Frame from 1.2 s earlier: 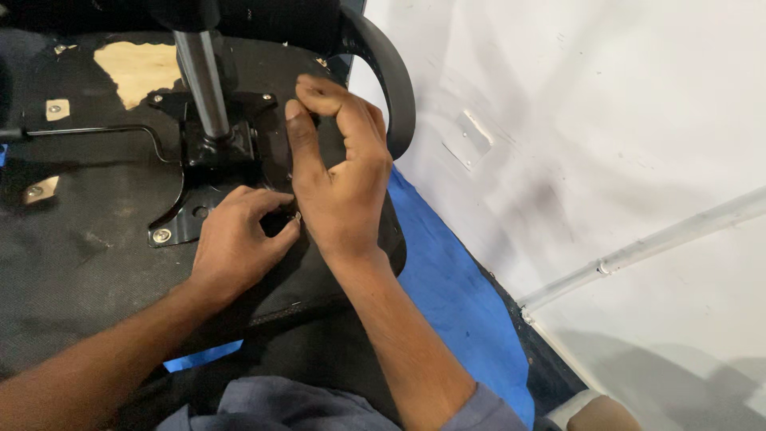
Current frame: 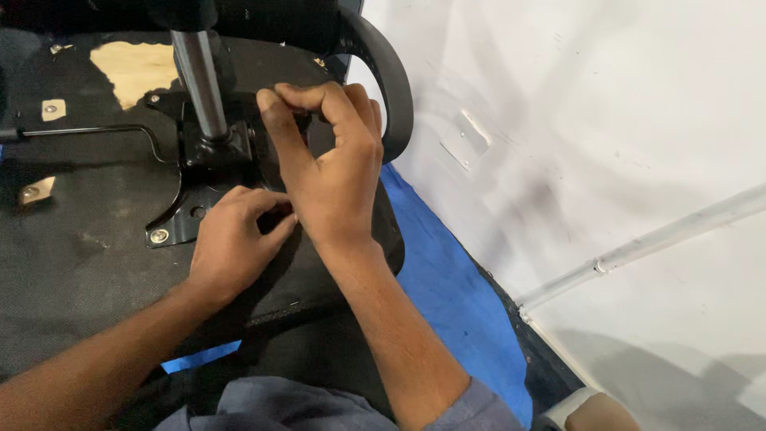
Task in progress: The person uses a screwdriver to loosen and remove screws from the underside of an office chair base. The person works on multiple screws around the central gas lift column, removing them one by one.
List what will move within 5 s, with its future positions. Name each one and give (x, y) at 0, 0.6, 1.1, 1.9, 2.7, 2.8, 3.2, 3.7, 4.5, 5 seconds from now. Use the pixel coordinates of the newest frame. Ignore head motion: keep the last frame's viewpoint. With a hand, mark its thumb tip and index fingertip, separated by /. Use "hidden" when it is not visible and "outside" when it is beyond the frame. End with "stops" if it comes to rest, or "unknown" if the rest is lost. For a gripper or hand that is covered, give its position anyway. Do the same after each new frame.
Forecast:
red-handled screwdriver: (299, 127) (298, 123) (291, 121) (288, 122) (85, 156) (87, 155) (71, 148) (75, 168) (82, 166) (75, 173)
left hand: (292, 222)/(289, 205) (292, 223)/(287, 204) (293, 221)/(285, 202) (289, 219)/(288, 201) (152, 251)/(140, 233) (151, 255)/(137, 236) (148, 254)/(135, 234) (146, 255)/(130, 230) (139, 262)/(126, 244) (140, 261)/(128, 240)
right hand: (261, 102)/(278, 101) (267, 99)/(273, 95) (256, 100)/(267, 103) (256, 106)/(272, 86) (64, 146)/(74, 122) (57, 142)/(68, 117) (42, 143)/(56, 120) (40, 127)/(54, 110) (14, 145)/(37, 129) (1, 144)/(24, 130)

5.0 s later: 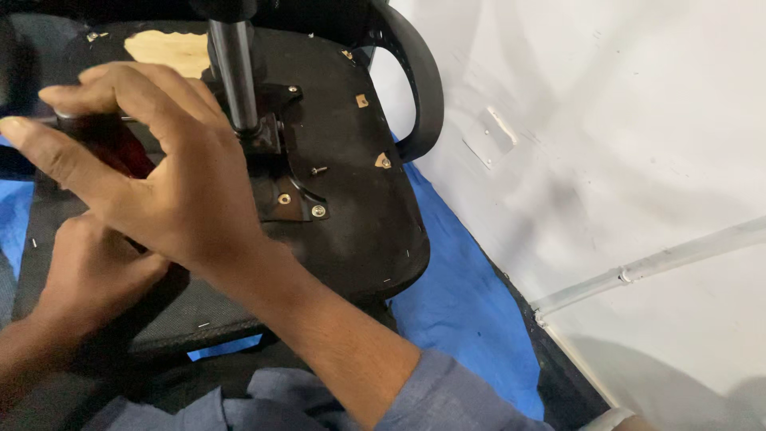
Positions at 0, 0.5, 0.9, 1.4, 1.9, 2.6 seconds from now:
red-handled screwdriver: (120, 153) (104, 153) (114, 138) (140, 134) (138, 131) (132, 142)
left hand: (171, 244)/(159, 223) (178, 232)/(159, 186) (173, 232)/(157, 213) (178, 238)/(163, 215) (178, 241)/(161, 219) (177, 245)/(161, 224)
right hand: (53, 122)/(73, 109) (25, 134)/(48, 125) (30, 130)/(52, 121) (71, 95)/(92, 92) (67, 115)/(83, 110) (58, 121)/(71, 119)

